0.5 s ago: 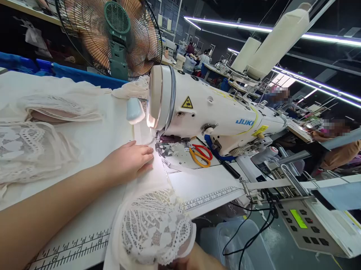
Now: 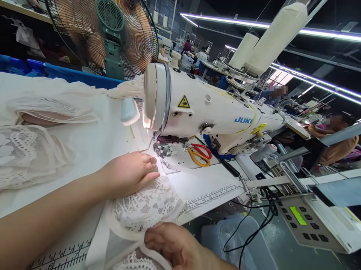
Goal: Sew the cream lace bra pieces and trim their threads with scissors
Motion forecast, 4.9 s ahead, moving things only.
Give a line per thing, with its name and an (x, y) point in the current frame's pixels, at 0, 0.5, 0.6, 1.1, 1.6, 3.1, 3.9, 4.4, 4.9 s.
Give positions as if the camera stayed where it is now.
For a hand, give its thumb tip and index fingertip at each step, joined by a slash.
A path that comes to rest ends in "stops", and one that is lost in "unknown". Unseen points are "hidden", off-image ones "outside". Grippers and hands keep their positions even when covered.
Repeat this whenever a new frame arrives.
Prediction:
cream lace bra piece: (138, 229) (132, 216) (133, 212) (129, 204) (126, 201) (123, 191) (122, 175) (122, 171) (118, 157)
left hand: (159, 173)/(153, 179) (160, 172)/(153, 173) (159, 172)/(154, 172) (156, 170)/(153, 165) (153, 171)/(148, 161) (145, 188)/(161, 182) (147, 163)/(156, 161) (144, 155)/(148, 153) (136, 107)/(131, 107)

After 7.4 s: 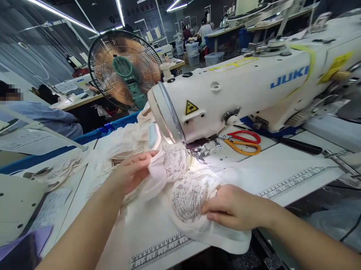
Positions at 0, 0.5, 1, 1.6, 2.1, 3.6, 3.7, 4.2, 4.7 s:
cream lace bra piece: (179, 181) (190, 177) (195, 177) (190, 180) (190, 177) (188, 179) (187, 177) (187, 177) (180, 174)
left hand: (152, 160)/(146, 166) (167, 152)/(162, 160) (176, 157)/(164, 166) (181, 191)/(184, 194) (182, 193)/(186, 197) (177, 193)/(181, 205) (174, 190)/(177, 200) (171, 166)/(176, 163) (190, 190)/(193, 173)
right hand: (208, 216)/(203, 224) (211, 218)/(201, 217) (212, 216)/(203, 218) (211, 219)/(204, 220) (210, 219)/(203, 221) (210, 219)/(205, 220) (210, 218)/(204, 219) (203, 209)/(198, 208) (202, 208)/(201, 206)

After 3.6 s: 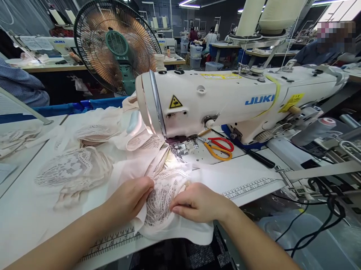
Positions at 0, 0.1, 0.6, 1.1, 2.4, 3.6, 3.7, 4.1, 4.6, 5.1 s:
cream lace bra piece: (161, 174) (160, 171) (160, 171) (154, 168) (158, 172) (159, 163) (159, 162) (161, 158) (160, 155) (158, 153)
left hand: (146, 186)/(148, 197) (144, 182)/(145, 193) (146, 157)/(152, 156) (161, 185)/(167, 170) (173, 174)/(172, 158) (155, 184)/(153, 160) (152, 177)/(153, 155) (152, 165)/(155, 147) (152, 158)/(152, 145) (154, 148)/(151, 141)
right hand: (173, 213)/(168, 214) (173, 212)/(167, 213) (169, 204)/(164, 203) (167, 203)/(168, 201) (175, 192)/(180, 186) (188, 184)/(181, 178) (187, 181)/(179, 173) (182, 176)/(179, 170) (170, 174)/(175, 157) (169, 176)/(175, 157)

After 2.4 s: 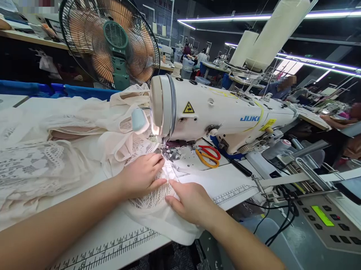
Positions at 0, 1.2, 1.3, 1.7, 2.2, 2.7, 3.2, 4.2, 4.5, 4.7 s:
cream lace bra piece: (148, 176) (150, 167) (149, 165) (152, 161) (151, 158) (150, 155) (152, 152) (148, 147) (147, 144) (145, 143)
left hand: (165, 178)/(163, 162) (143, 190)/(141, 163) (139, 182)/(142, 158) (141, 168)/(145, 149) (143, 160)/(142, 146) (146, 150)/(141, 142) unknown
right hand: (167, 198)/(170, 192) (180, 190)/(172, 183) (179, 187)/(170, 178) (174, 181)/(170, 176) (163, 179)/(166, 162) (161, 181)/(167, 162) (171, 189)/(173, 175) (179, 192)/(178, 187) (176, 186)/(173, 178) (174, 184)/(171, 174)

